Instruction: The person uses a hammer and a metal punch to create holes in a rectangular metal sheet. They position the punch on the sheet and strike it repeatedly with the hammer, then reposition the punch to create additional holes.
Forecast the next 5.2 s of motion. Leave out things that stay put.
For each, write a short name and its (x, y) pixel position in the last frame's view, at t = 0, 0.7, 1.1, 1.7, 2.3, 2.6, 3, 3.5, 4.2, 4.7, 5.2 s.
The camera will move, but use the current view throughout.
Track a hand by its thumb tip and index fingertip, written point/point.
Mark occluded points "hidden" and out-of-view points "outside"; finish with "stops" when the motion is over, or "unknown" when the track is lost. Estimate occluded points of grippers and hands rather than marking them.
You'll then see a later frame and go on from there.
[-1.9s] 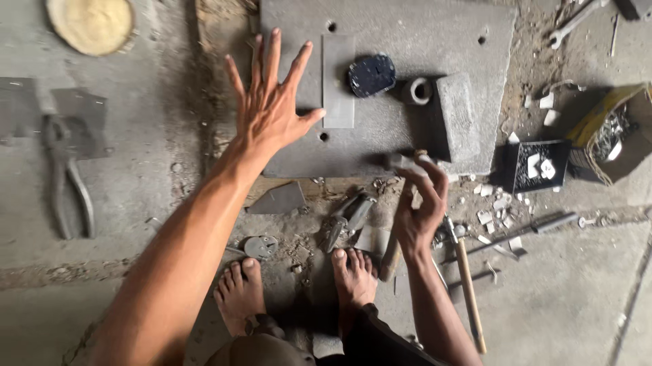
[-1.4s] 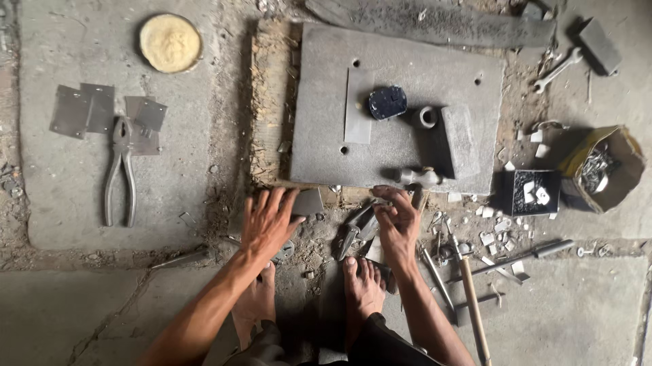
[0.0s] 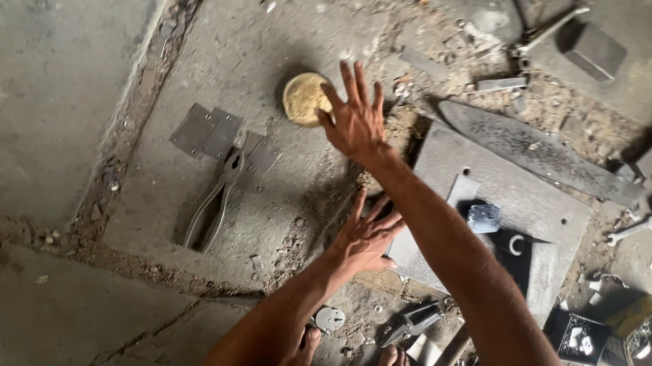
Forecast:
pointed metal plate: hidden hidden hidden (424, 245) (439, 249) (438, 246) (434, 246) (434, 247) (447, 268) (469, 297) (469, 297)
left hand: (396, 273)/(411, 211) (397, 272)/(409, 214) (399, 274)/(411, 214) (383, 279)/(405, 212) (385, 271)/(412, 209) (388, 272)/(412, 210) (390, 276)/(411, 211) (388, 275)/(411, 212) (388, 280)/(408, 213) (347, 292)/(354, 272) (432, 344)/(422, 317)
right hand: (319, 109)/(323, 85) (316, 107)/(320, 86) (319, 108)/(321, 92) (456, 256)/(452, 247) (407, 267)/(409, 253) (405, 266)/(407, 252) (408, 273)/(404, 255) (416, 275)/(400, 258) (459, 291)/(450, 277) (534, 322)/(531, 315) outside

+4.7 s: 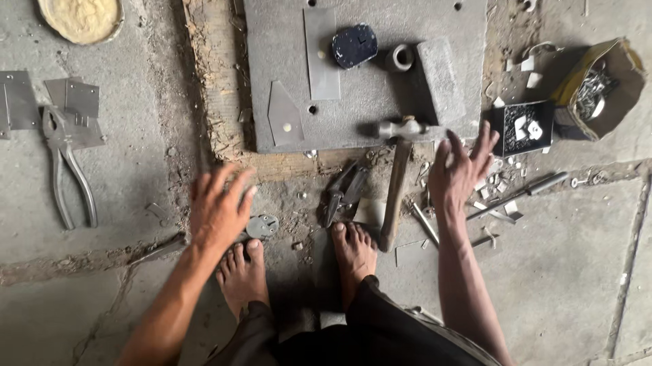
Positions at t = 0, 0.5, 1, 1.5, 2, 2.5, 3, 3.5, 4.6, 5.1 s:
ball-peen hammer with wooden handle: (399, 173) (399, 173) (393, 185) (402, 183) (416, 189) (356, 183) (402, 192) (426, 181) (399, 189) (409, 178)
short steel punch: (354, 186) (357, 189) (270, 122) (287, 109) (293, 115) (300, 130) (265, 99) (272, 106) (263, 101) (272, 103)
left hand: (252, 191)/(248, 170) (362, 204)/(348, 185) (279, 136)/(286, 128) (289, 121)/(296, 109) (284, 126)/(293, 113) (289, 132)/(300, 125) (268, 110)/(271, 96) (276, 115)/(277, 99) (269, 108)/(270, 94) (276, 114)/(278, 104)
right hand: (441, 142)/(443, 138) (489, 301)/(448, 314) (386, 214)/(400, 190) (402, 199)/(397, 207) (408, 223)/(408, 211) (365, 217)/(372, 213) (394, 225)/(395, 222) (419, 226)/(414, 209) (395, 221)/(391, 217) (407, 221)/(401, 206)

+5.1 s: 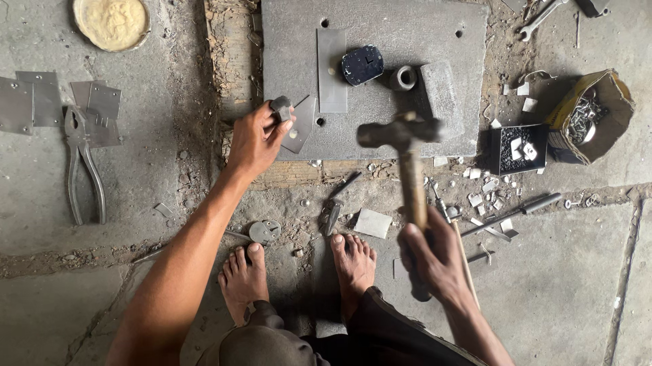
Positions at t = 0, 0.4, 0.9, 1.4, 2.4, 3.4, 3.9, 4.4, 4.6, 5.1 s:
ball-peen hammer with wooden handle: (412, 185) (562, 259) (388, 194) (408, 188) (388, 177) (571, 289) (364, 191) (398, 199) (399, 197) (564, 309)
short steel punch: (283, 110) (303, 125) (272, 104) (280, 111) (301, 126) (288, 114) (307, 139) (282, 105) (287, 108) (301, 119)
left hand: (287, 120)/(290, 111) (296, 132)/(296, 117) (279, 114)/(281, 102) (284, 120)/(284, 106) (291, 130)/(299, 124) (288, 125)/(285, 115) (294, 138)/(308, 135) (287, 116)/(290, 105) (291, 118)/(293, 104) (298, 127)/(297, 115)
right hand: (409, 226)/(403, 212) (450, 236)/(431, 222) (382, 225)/(381, 220) (401, 226)/(398, 216) (384, 217)/(382, 208) (484, 261)/(472, 237) (369, 232)/(374, 229) (392, 236)/(391, 230) (393, 234)/(392, 227) (436, 224)/(432, 212)

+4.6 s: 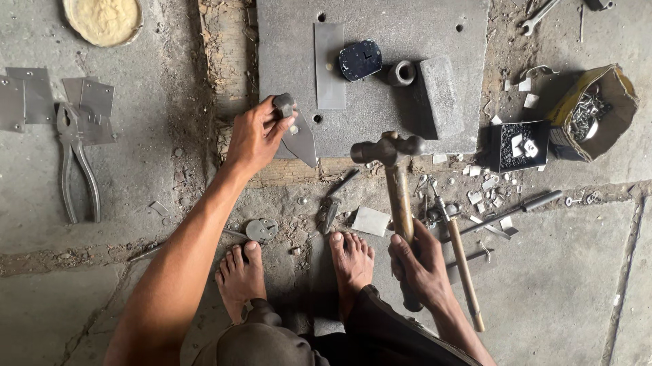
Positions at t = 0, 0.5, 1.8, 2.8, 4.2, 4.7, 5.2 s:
ball-peen hammer with wooden handle: (398, 198) (563, 318) (499, 213) (396, 189) (380, 182) (403, 189) (420, 180)
short steel punch: (285, 107) (300, 117) (283, 104) (262, 97) (306, 115) (285, 101) (286, 104)
left hand: (290, 116)/(292, 103) (297, 126)/(296, 114) (289, 115)/(288, 102) (272, 104)/(274, 92) (296, 125)/(303, 116) (291, 112)/(294, 102) (292, 113)/(294, 106)
right hand: (392, 235)/(392, 228) (436, 228)/(433, 215) (435, 246)/(432, 232) (389, 228)/(391, 222) (385, 225)/(383, 220) (398, 230)/(397, 227) (411, 230)/(407, 220)

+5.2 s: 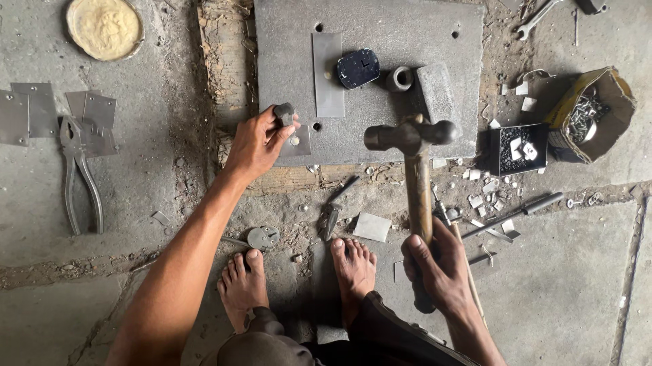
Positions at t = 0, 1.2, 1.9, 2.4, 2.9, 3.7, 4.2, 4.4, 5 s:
ball-peen hammer with wooden handle: (418, 191) (394, 203) (540, 236) (401, 242) (420, 264) (420, 264) (420, 264) (420, 264) (413, 228)
short steel punch: (285, 116) (270, 114) (298, 128) (283, 135) (211, 176) (209, 134) (262, 116) (280, 100) (337, 102)
long rectangular metal sheet: (328, 75) (328, 75) (328, 75) (328, 75) (328, 75) (328, 75) (332, 124) (334, 123) (344, 128)
pointed metal plate: (293, 141) (293, 141) (293, 141) (289, 140) (219, 164) (199, 160) stops
dark blue speckled oval block: (358, 68) (358, 68) (358, 68) (358, 68) (358, 68) (379, 69) (397, 53) stops
left hand: (290, 125)/(293, 117) (278, 120)/(280, 108) (295, 134)/(294, 117) (285, 151)/(275, 116) (225, 179)/(201, 150) (205, 160)/(206, 147) (267, 118)/(269, 101) (286, 102)/(285, 86) (340, 116)/(345, 106)
right hand: (410, 239)/(407, 228) (388, 237)/(388, 235) (393, 224)/(395, 227) (395, 258)/(389, 270) (326, 161)/(340, 121) (347, 94)/(338, 61) (325, 159)/(352, 126) (327, 164)/(354, 131) (382, 227)/(393, 211)

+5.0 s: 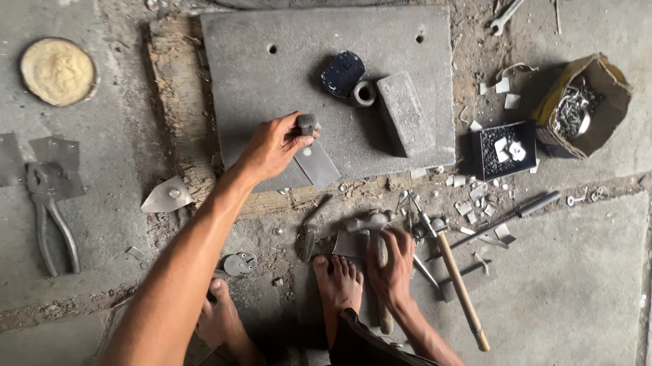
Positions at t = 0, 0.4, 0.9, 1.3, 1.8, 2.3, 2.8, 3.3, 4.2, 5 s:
ball-peen hammer with wooden handle: (380, 256) (384, 262) (565, 334) (373, 231) (400, 242) (506, 248) (373, 235) (400, 252) (624, 342) (413, 226)
short steel punch: (306, 126) (314, 130) (326, 148) (323, 153) (298, 123) (303, 130) (319, 152) (291, 121) (312, 131) (284, 122)
left hand: (310, 140)/(315, 129) (315, 146)/(320, 131) (320, 153)/(332, 143) (318, 151)/(330, 145) (305, 136)/(305, 125) (307, 142)/(308, 131) (309, 152)/(323, 142) (295, 127)/(297, 117) (306, 141)/(305, 131) (291, 125)/(293, 115)
right hand: (369, 247)/(378, 229) (376, 286)/(377, 265) (463, 276)/(477, 255) (374, 250)/(380, 230) (390, 263)/(396, 242) (453, 271)/(441, 261) (369, 243)/(369, 230) (383, 265)/(385, 255) (536, 287)/(518, 283) (398, 243)/(397, 240)

